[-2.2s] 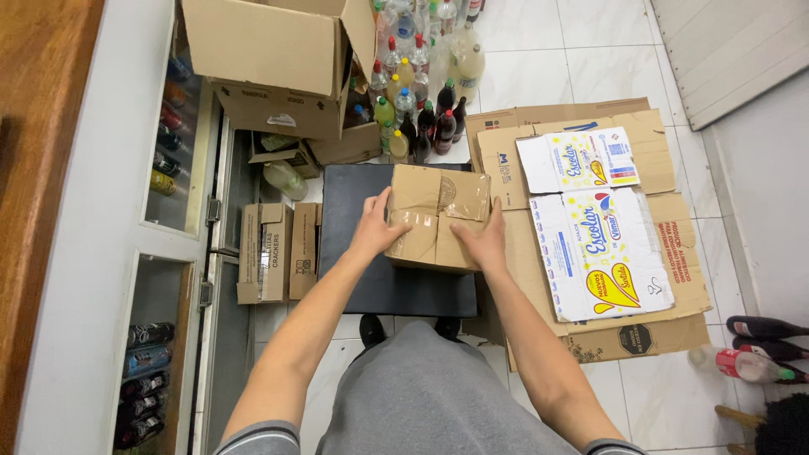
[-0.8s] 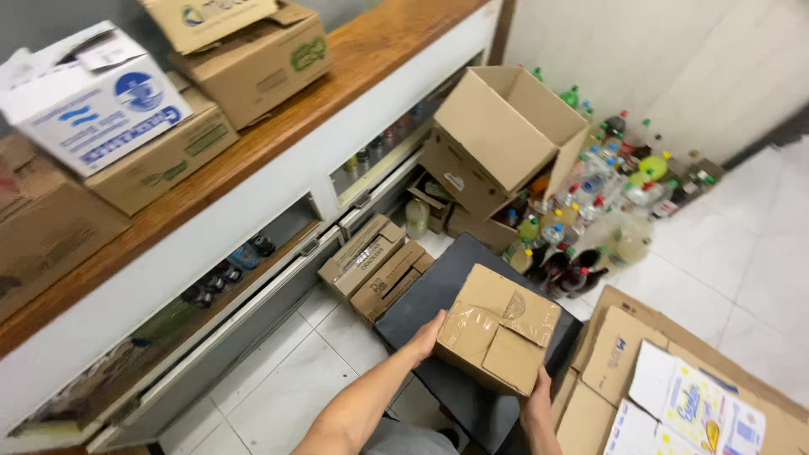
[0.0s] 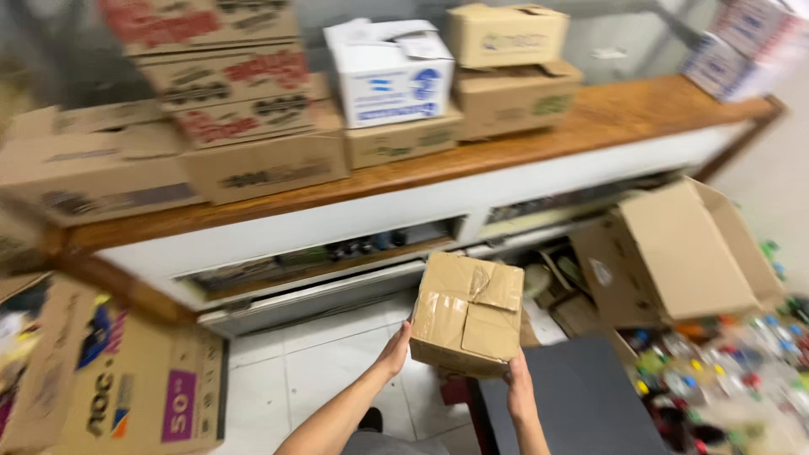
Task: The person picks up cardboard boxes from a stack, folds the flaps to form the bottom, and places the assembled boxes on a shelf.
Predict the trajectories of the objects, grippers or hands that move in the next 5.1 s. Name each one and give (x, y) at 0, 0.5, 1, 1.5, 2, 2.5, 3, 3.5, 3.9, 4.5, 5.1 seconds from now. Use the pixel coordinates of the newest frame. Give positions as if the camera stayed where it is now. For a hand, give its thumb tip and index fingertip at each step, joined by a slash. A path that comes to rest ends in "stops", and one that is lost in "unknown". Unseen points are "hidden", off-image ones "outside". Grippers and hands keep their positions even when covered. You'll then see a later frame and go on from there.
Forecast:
small brown ZURU cardboard box: (468, 313) (264, 278) (90, 208) outside outside (39, 63) (43, 63) (27, 67) (27, 67) hidden hidden
left hand: (407, 319)/(425, 314) (239, 322)/(228, 308) (66, 279)/(40, 266) outside outside outside (15, 118)/outside (57, 172)/(10, 145) (286, 329)/(291, 328) outside outside
right hand: (515, 355)/(509, 336) (323, 295)/(324, 270) (199, 231)/(198, 188) (91, 95)/(102, 52) (86, 78)/(102, 41) (132, 103)/(155, 78) (126, 106)/(159, 77) (179, 178)/(190, 157) (346, 399)/(349, 418) outside outside

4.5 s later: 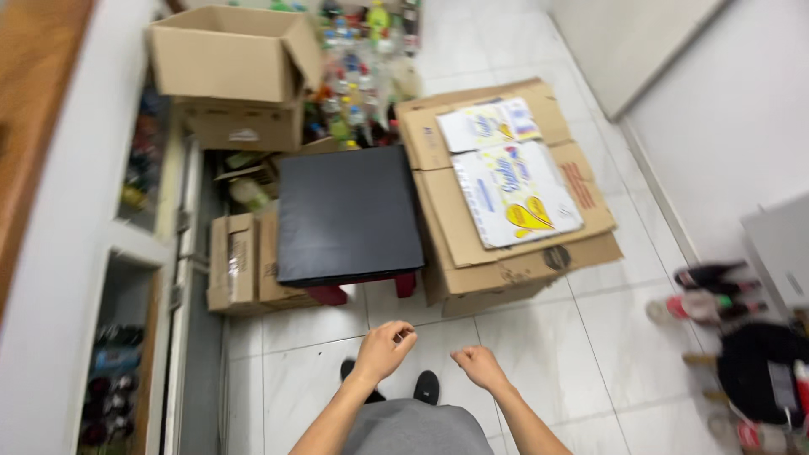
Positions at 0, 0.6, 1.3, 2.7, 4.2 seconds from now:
white and yellow Escolar cardboard box: (508, 174) (508, 174) (506, 169) (339, 192) (337, 201)
left hand: (412, 336)/(413, 338) (453, 257)/(449, 254) (499, 198)/(474, 197) (330, 199)/(322, 159) (322, 204)/(306, 167)
right hand: (451, 352)/(472, 364) (480, 288)/(482, 303) (542, 188)/(564, 188) (357, 201)/(355, 193) (406, 165)/(412, 155)

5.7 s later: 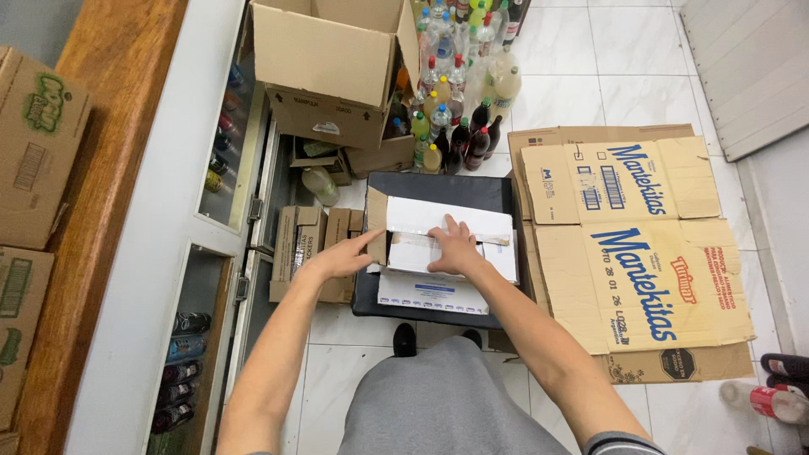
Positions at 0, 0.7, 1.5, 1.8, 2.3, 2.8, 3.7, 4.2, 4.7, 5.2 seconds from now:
white and yellow Escolar cardboard box: (441, 250) (443, 260) (446, 254) (447, 254) (447, 216) (446, 248) (441, 242) (434, 249) stops
left hand: (368, 259)/(382, 230) (402, 247)/(398, 238) (422, 266)/(412, 227) (408, 238)/(384, 229) (369, 225)/(371, 220) (384, 283)/(375, 258) (422, 258)/(429, 211) (372, 249)/(362, 219) (370, 258)/(377, 235) (388, 258)/(382, 251)
right hand: (427, 272)/(427, 236) (437, 292)/(426, 274) (434, 273)/(464, 233) (491, 235)/(517, 230) (536, 229)/(521, 227) (489, 295)/(503, 274) (482, 293)/(488, 262) (474, 252)/(459, 209) (415, 287)/(409, 246) (424, 294)/(418, 270)

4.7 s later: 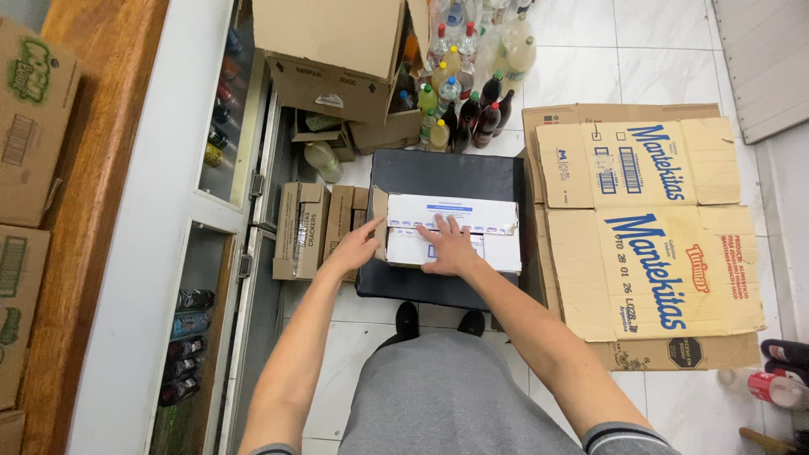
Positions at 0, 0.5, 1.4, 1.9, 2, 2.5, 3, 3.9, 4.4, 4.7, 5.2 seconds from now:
white and yellow Escolar cardboard box: (447, 233) (448, 234) (454, 231) (454, 227) (455, 227) (460, 216) (446, 216) (322, 259) (180, 266) outside outside
left hand: (377, 240)/(385, 216) (395, 240)/(389, 232) (429, 239)/(413, 218) (414, 232)/(386, 216) (415, 232)/(391, 217) (366, 224)/(389, 234) (375, 258)/(368, 233) (270, 347)/(253, 333) (107, 377)/(91, 354) outside outside
right hand: (423, 269)/(417, 227) (431, 277)/(425, 252) (431, 265)/(447, 225) (498, 234)/(528, 223) (497, 232)/(525, 223) (552, 214)/(518, 218) (526, 228)/(515, 197) (398, 223)/(379, 195) (283, 224)/(256, 188) (126, 185)/(72, 139) outside

